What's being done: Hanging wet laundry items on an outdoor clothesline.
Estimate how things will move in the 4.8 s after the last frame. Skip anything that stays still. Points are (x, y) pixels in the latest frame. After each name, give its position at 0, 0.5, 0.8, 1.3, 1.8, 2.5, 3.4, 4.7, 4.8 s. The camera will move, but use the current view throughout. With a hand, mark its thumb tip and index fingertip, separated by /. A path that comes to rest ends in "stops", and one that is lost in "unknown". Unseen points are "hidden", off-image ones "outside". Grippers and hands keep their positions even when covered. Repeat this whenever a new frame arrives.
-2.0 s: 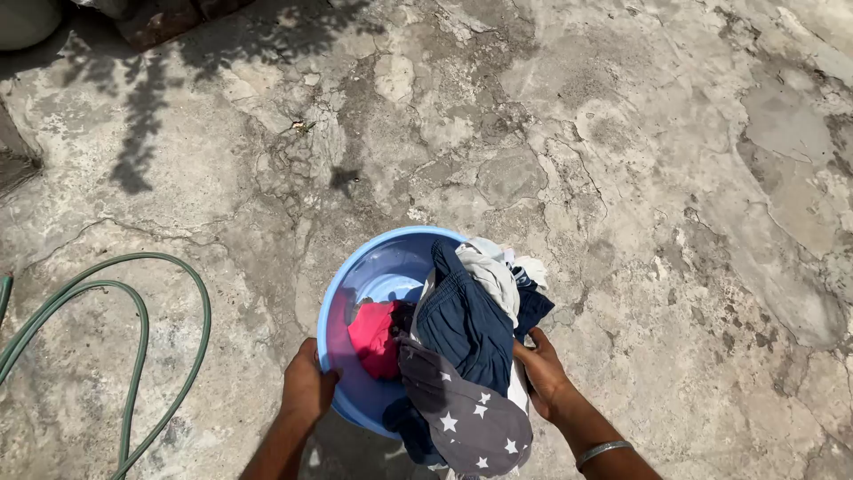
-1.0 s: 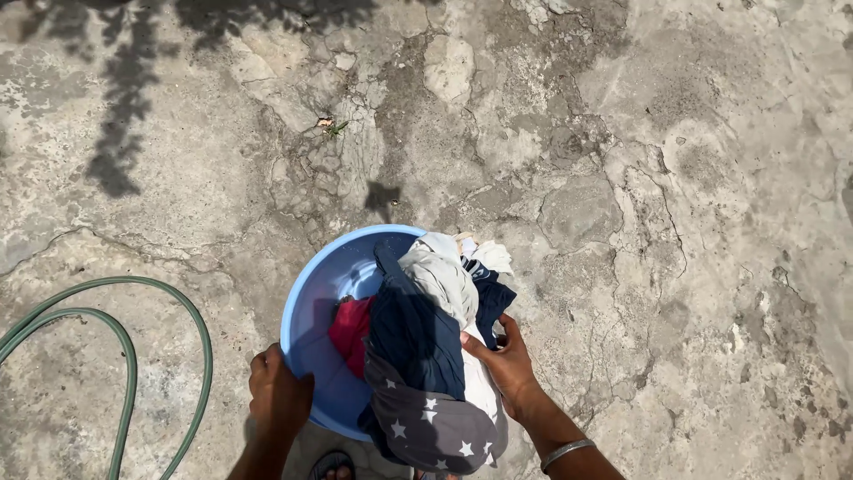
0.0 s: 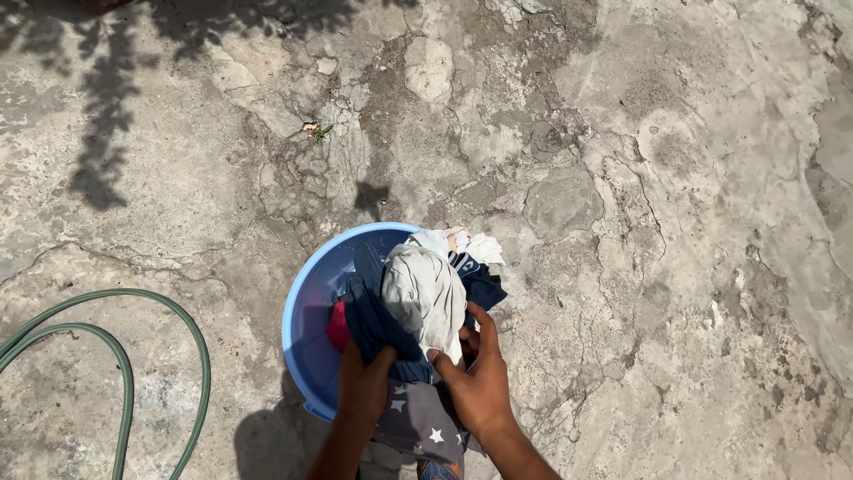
black Avengers shorts: hidden (480, 285) (478, 288) (462, 296) (446, 344) (462, 356) hidden hidden hidden
bundle of navy, white and star-print clothes: (413, 340) (398, 341) (394, 340) (365, 354) (353, 343) (353, 343) (353, 343) hidden hidden
left hand: (394, 352)/(380, 332) (386, 343)/(346, 315) (398, 335)/(359, 309) (358, 351)/(327, 346) (416, 323)/(400, 294) (468, 337)/(460, 301) unknown
right hand: (433, 354)/(465, 301) (471, 323)/(497, 289) (432, 340)/(472, 290) (410, 349)/(415, 306) (468, 283)/(491, 250) (472, 307)/(475, 271) unknown

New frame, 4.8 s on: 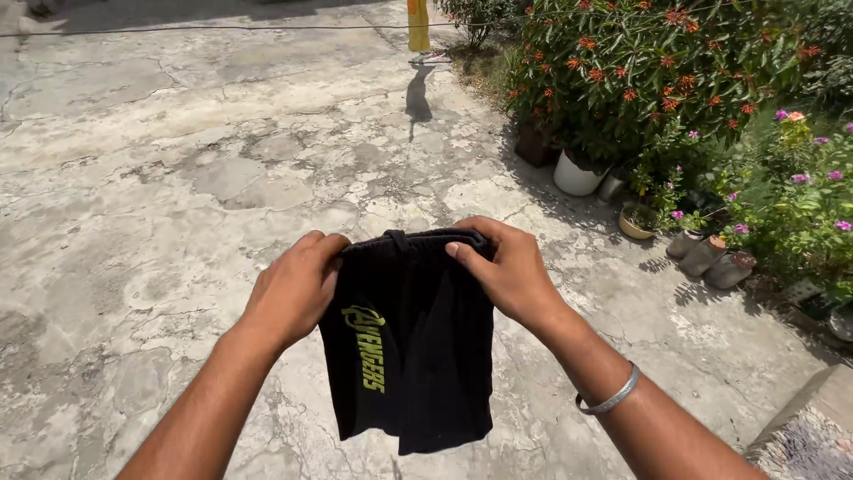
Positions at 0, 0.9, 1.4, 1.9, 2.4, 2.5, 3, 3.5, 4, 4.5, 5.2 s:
black Avengers shorts: (407, 340) (487, 273) (603, 210) (719, 130) (705, 85) (692, 102) (678, 51) (586, 101) (622, 110) (608, 122) (602, 100)
left hand: (335, 265)/(343, 248) (524, 198)/(521, 170) (562, 122)/(568, 114) (657, 84)/(653, 63) (709, 44)/(737, 24) (717, 48)/(752, 32) (610, 7)/(608, 15) (567, 73)/(566, 63) (564, 96)/(566, 82) (560, 105)/(552, 106) (526, 74)/(528, 80)
right hand: (451, 249)/(452, 236) (517, 226)/(519, 185) (699, 169)/(704, 165) (809, 81)/(784, 82) (715, 91)/(757, 60) (708, 109)/(742, 77) outside (613, 64)/(615, 45) (655, 89)/(650, 70) (661, 84)/(651, 78) (668, 43)/(680, 35)

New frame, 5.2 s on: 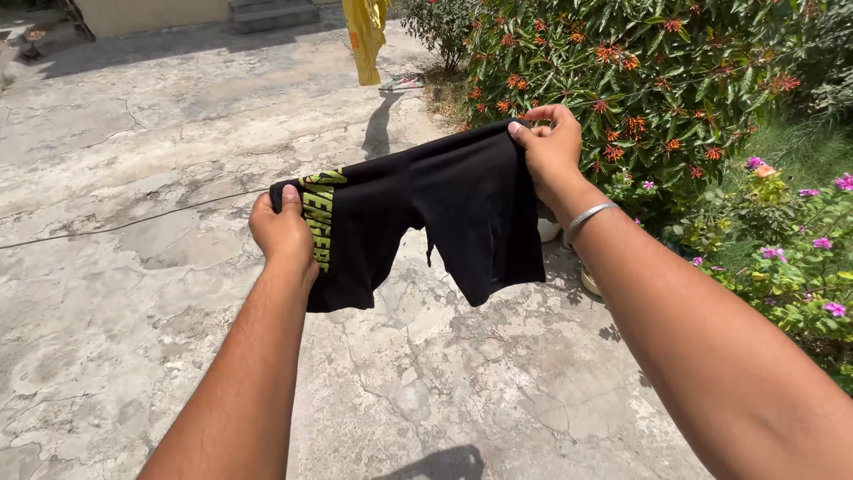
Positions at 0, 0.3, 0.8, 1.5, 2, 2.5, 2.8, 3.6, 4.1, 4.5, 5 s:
black Avengers shorts: (416, 213) (407, 199) (418, 210) (439, 237) (443, 257) (491, 257) (498, 255) (676, 171) (702, 174) (723, 171) (766, 180)
left hand: (289, 186)/(297, 192) (292, 181)/(290, 194) (296, 208)/(286, 219) (341, 239)/(336, 236) (355, 259)/(348, 247) (429, 245)/(425, 235) (443, 244)/(439, 237) (652, 150)/(648, 144) (689, 155)/(682, 149) (686, 172)/(672, 172) (660, 214)/(645, 207)
right hand: (512, 127)/(529, 115) (520, 135)/(548, 125) (537, 129)/(542, 134) (534, 178)/(563, 159) (540, 215)/(534, 208) (594, 237)/(614, 221) (585, 231)/(576, 218) (769, 129)/(766, 128) (791, 136)/(788, 133) (789, 143)/(821, 133) (735, 211)/(758, 206)

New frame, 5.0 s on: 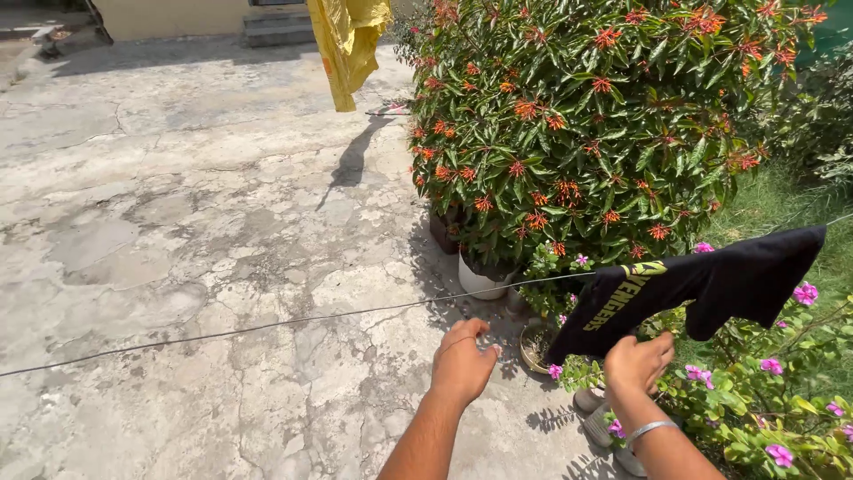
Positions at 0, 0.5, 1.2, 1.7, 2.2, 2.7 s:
black Avengers shorts: (686, 287) (686, 287) (686, 287) (686, 287) (726, 293) (637, 206)
left hand: (496, 349)/(484, 332) outside outside (273, 418)/(284, 376) (496, 324)/(491, 281) (503, 271)/(481, 211)
right hand: (632, 338)/(666, 335) (181, 449)/(197, 393) outside (335, 343)/(356, 304) (635, 300)/(694, 287) (712, 29)/(693, 39)

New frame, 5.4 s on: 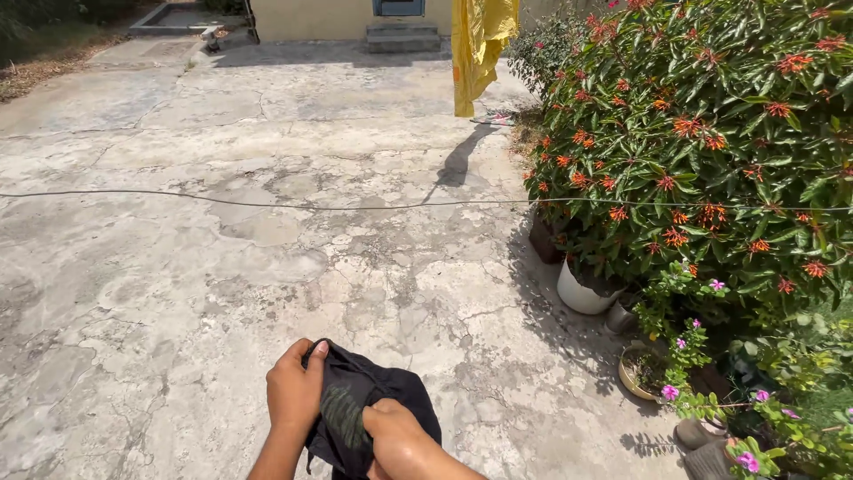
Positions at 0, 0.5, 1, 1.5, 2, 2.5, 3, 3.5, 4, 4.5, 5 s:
black Avengers shorts: (367, 407) (424, 407) (419, 431) (426, 369) (389, 388) (384, 376) (382, 349) (379, 427) (536, 409) (562, 412) outside
left hand: (318, 342)/(313, 356) (418, 359)/(405, 375) (378, 423)/(359, 414) (372, 336)/(387, 313) (406, 359)/(383, 302) (390, 343)/(396, 295) (285, 303)/(297, 302) (442, 285)/(436, 271) (446, 335)/(479, 282) (509, 306)/(575, 260) (568, 277)/(566, 261)

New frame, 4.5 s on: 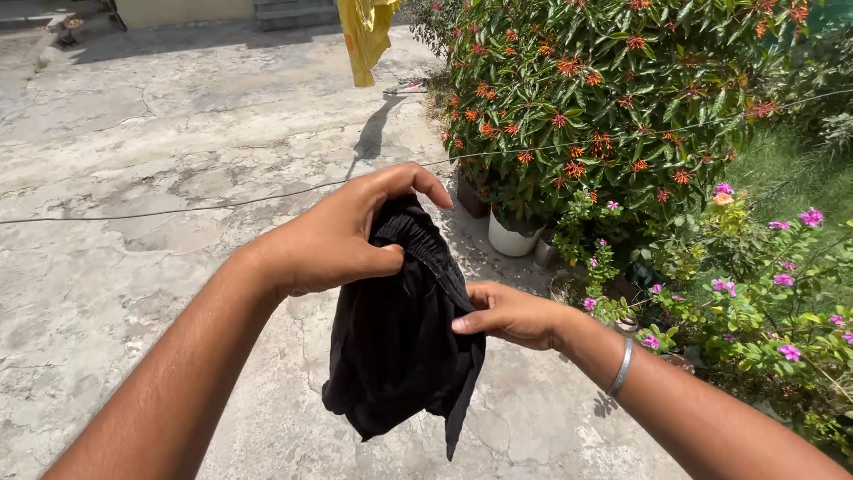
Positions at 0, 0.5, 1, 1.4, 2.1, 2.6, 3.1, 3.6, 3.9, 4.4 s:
black Avengers shorts: (403, 327) (560, 233) (685, 153) outside (744, 115) (538, 185) (540, 205) (560, 200) (555, 226) (572, 190)
left hand: (389, 259)/(440, 206) (455, 226)/(454, 213) (614, 54)/(602, 42) outside (684, 34)/(679, 42) (488, 144)/(481, 145) (469, 151)/(469, 154) (484, 178)/(472, 171) (523, 216)/(513, 198) (495, 205)/(497, 192)
right hand: (459, 315)/(439, 299) (646, 182)/(659, 119) (816, 44)/(802, 49) outside (813, 34)/outside (676, 138)/(693, 127) (623, 187)/(614, 184) (645, 142)/(652, 130) (591, 222)/(596, 201) (648, 128)/(643, 127)

